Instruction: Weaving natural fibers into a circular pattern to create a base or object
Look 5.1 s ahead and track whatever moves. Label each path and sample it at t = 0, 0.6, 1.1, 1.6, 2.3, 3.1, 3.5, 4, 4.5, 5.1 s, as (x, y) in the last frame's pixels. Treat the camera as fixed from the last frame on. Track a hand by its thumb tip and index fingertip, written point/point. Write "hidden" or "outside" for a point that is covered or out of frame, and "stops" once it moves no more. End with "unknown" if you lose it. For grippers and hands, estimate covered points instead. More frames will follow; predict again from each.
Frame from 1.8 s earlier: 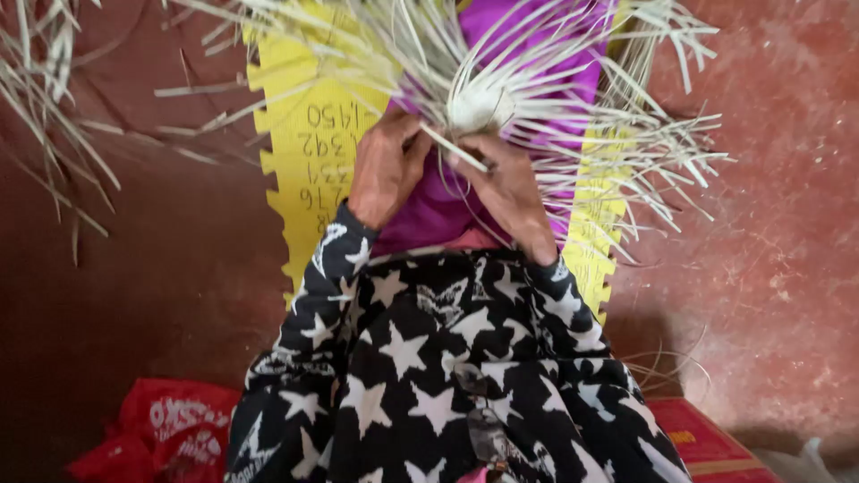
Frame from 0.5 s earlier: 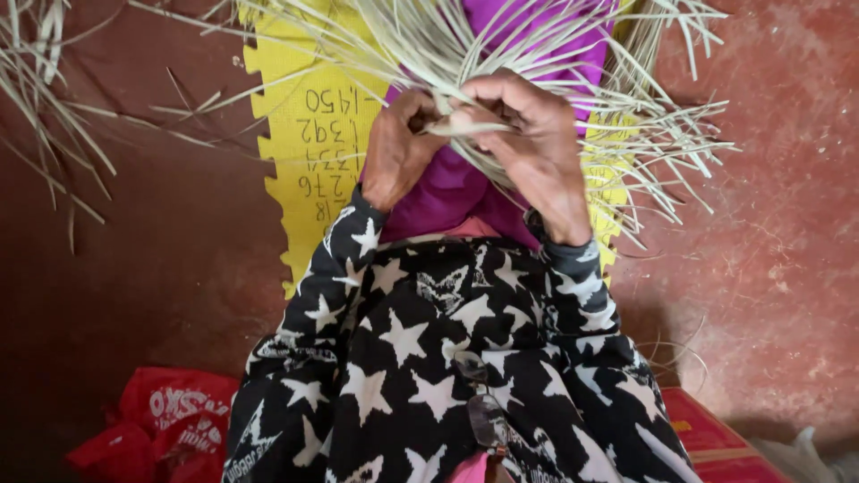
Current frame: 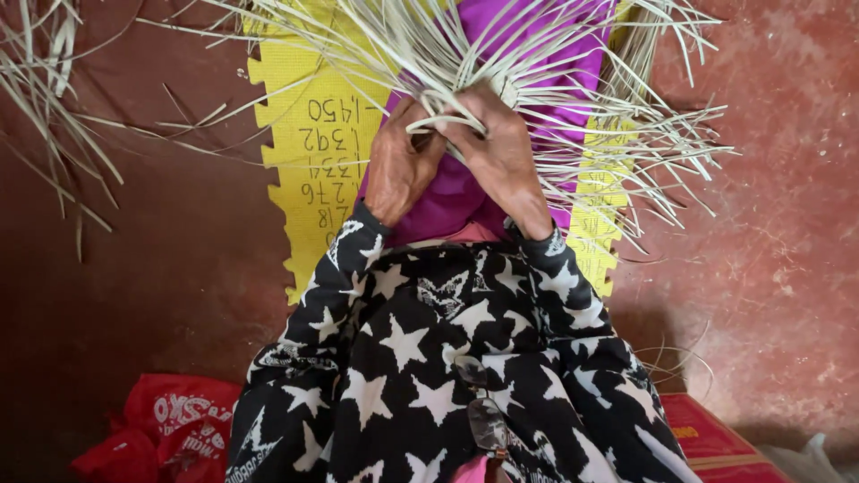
round woven palm-fiber piece with loose strands: (481, 105) (482, 104) (483, 101) (480, 106) (471, 118) (474, 121) (486, 119) (485, 112) (476, 113) (476, 117)
left hand: (443, 132)/(451, 115) (451, 119)/(451, 114) (452, 125)/(453, 124) (462, 121)/(469, 105) (440, 126)/(452, 112) (454, 124)/(463, 122) (468, 127)/(449, 134) (458, 123)/(442, 127) (450, 121)/(431, 136) (430, 41)/(411, 73)
right hand: (435, 125)/(435, 109) (485, 141)/(495, 140) (454, 141)/(453, 128) (453, 129)/(451, 116) (463, 111)/(451, 96) (482, 117)/(481, 100) (476, 149)/(491, 95) (439, 180)/(436, 138) (463, 183)/(463, 148) (464, 170)/(459, 141)

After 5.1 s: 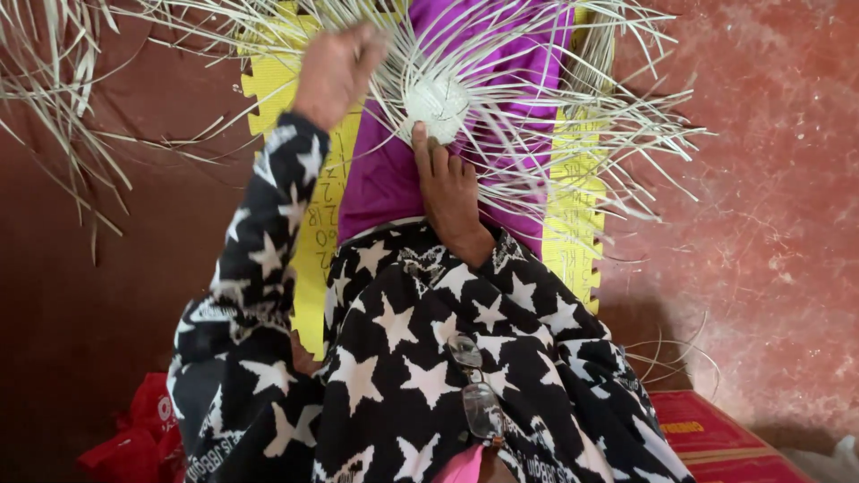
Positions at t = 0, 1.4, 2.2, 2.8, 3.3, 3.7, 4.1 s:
round woven palm-fiber piece with loose strands: (436, 105) (436, 95) (433, 95) (428, 91) (421, 97) stops
left hand: (385, 37)/(372, 66) (419, 108)/(406, 102) (416, 112)/(410, 93) (403, 111)/(392, 93) (398, 102)/(373, 97) (403, 97)/(406, 91) (399, 96)/(398, 87)
right hand: (431, 155)/(421, 126) (410, 166)/(423, 120) (432, 139)/(433, 104) (419, 122)/(394, 89) (404, 108)/(413, 108) (410, 105)/(408, 101) (520, 77)/(529, 97)

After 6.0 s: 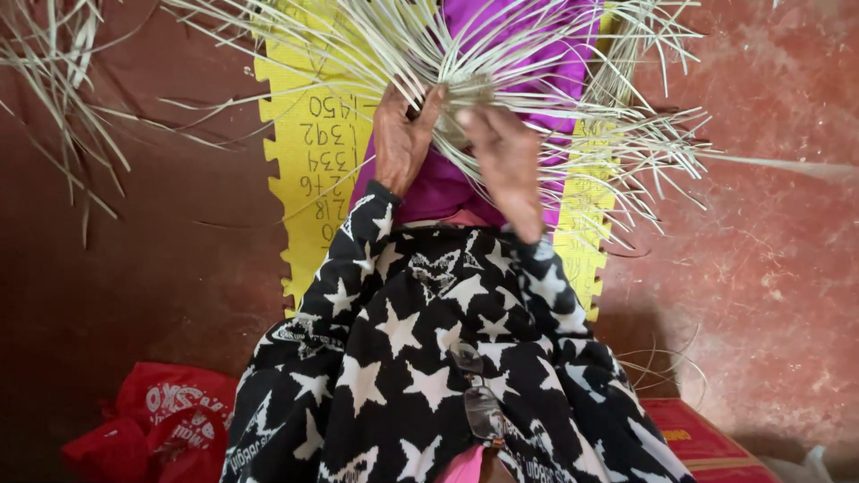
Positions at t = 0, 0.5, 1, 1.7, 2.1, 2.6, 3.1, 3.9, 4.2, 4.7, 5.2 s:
left hand: (445, 92)/(442, 83) (446, 89)/(444, 91) (420, 169)/(415, 174) (417, 121)/(414, 125) (419, 126)/(419, 136) (418, 121)/(416, 133) (417, 127)/(425, 125) (421, 126)/(425, 123) (414, 130)/(421, 128) (418, 129)/(412, 129) (421, 133)/(429, 131)
right hand: (468, 113)/(465, 113) (447, 106)/(449, 120) (450, 101)/(441, 94) (461, 106)/(453, 93) (453, 116)/(424, 113) (594, 4)/outside (446, 130)/(424, 104) (431, 122)/(418, 110) (429, 130)/(417, 113) (427, 131)/(415, 118) (424, 130)/(421, 126)

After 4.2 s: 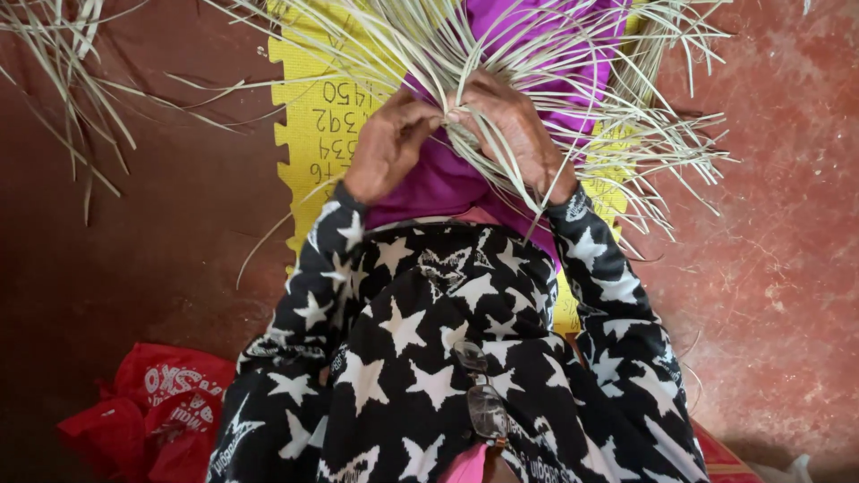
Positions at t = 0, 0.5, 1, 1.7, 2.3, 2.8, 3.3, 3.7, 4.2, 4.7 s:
round woven palm-fiber piece with loose strands: (481, 105) (481, 104) (482, 106) (484, 106) (485, 105) (484, 106) (489, 108) (490, 106) (488, 103) (499, 98)
left hand: (436, 125)/(443, 124) (439, 124)/(433, 124) (442, 129)/(451, 127) (442, 124)/(449, 116) (452, 114)/(457, 113) (453, 121)/(463, 109) (451, 108)/(459, 105) (459, 110)/(461, 115) (463, 100)/(454, 88) (467, 87)/(468, 79)
right hand: (452, 126)/(441, 108) (450, 127)/(439, 113) (448, 126)/(445, 122) (458, 101)/(457, 96) (465, 131)/(456, 122) (461, 108)/(458, 88) (471, 143)/(463, 122) (492, 130)/(474, 100) (474, 129)/(465, 112) (491, 180)/(483, 171)

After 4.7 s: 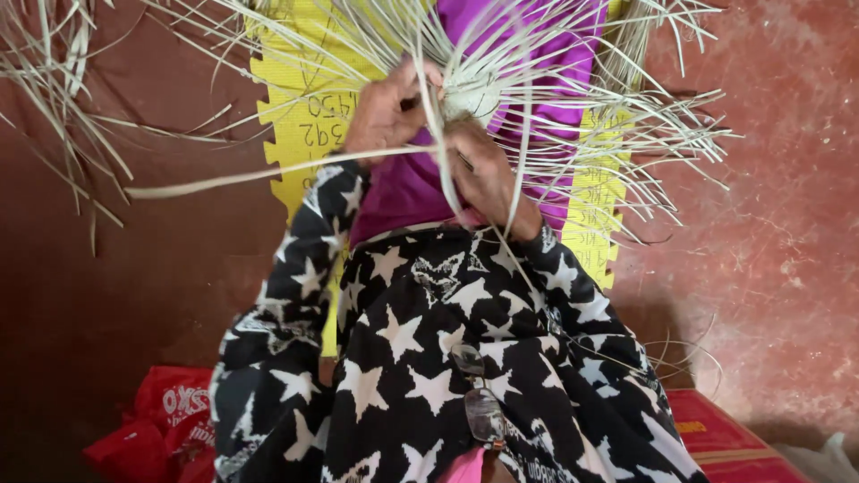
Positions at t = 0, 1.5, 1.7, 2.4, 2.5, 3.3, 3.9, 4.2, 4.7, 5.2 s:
round woven palm-fiber piece with loose strands: (467, 98) (473, 103) (474, 105) (477, 113) (476, 113) (472, 113) (469, 115) (466, 117) (457, 124) (461, 113)
left hand: (437, 89)/(437, 81) (451, 107)/(422, 117) (447, 108)/(429, 118) (453, 108)/(450, 115) (454, 107)/(447, 119) (434, 120)/(425, 124) (422, 131)/(428, 134) (426, 137)/(430, 140) (424, 129)/(423, 140) (423, 135)/(430, 133)
right hand: (467, 181)/(456, 173) (537, 126)/(634, 110) (499, 131)/(495, 119) (456, 114)/(458, 119) (448, 125)/(447, 128) (448, 116)/(440, 114) (445, 137)/(437, 131) (439, 129)/(435, 127) (460, 80)/(458, 37) (431, 130)/(429, 123)

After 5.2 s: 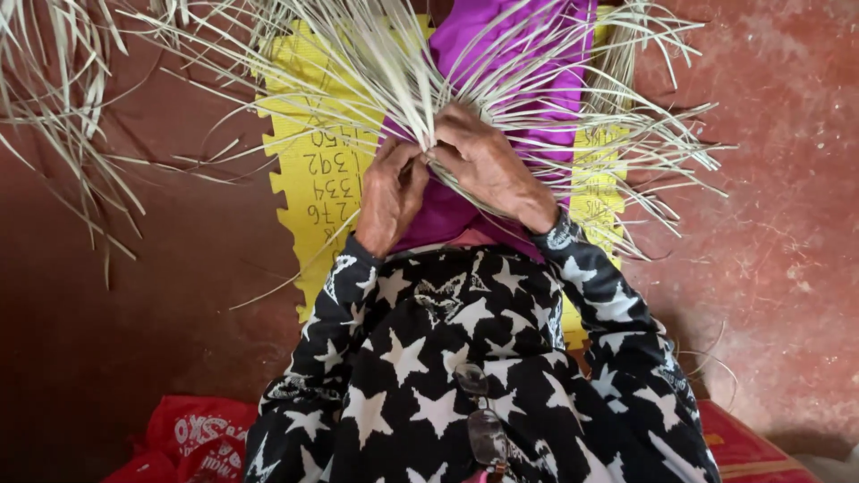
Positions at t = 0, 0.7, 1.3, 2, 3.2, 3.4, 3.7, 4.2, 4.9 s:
left hand: (423, 159)/(429, 157) (421, 155)/(425, 158) (420, 150)/(433, 143) (427, 150)/(433, 150) (426, 146)/(433, 154) (437, 145)/(441, 150) (439, 142)/(441, 136) (437, 141)/(437, 128) (436, 138)/(439, 135)
right hand: (429, 154)/(427, 147) (433, 155)/(435, 162) (429, 140)/(422, 126) (435, 122)/(418, 122) (428, 186)/(445, 146) (432, 170)/(435, 159) (546, 138)/(584, 111) (583, 133)/(679, 113) (433, 136)/(436, 135)

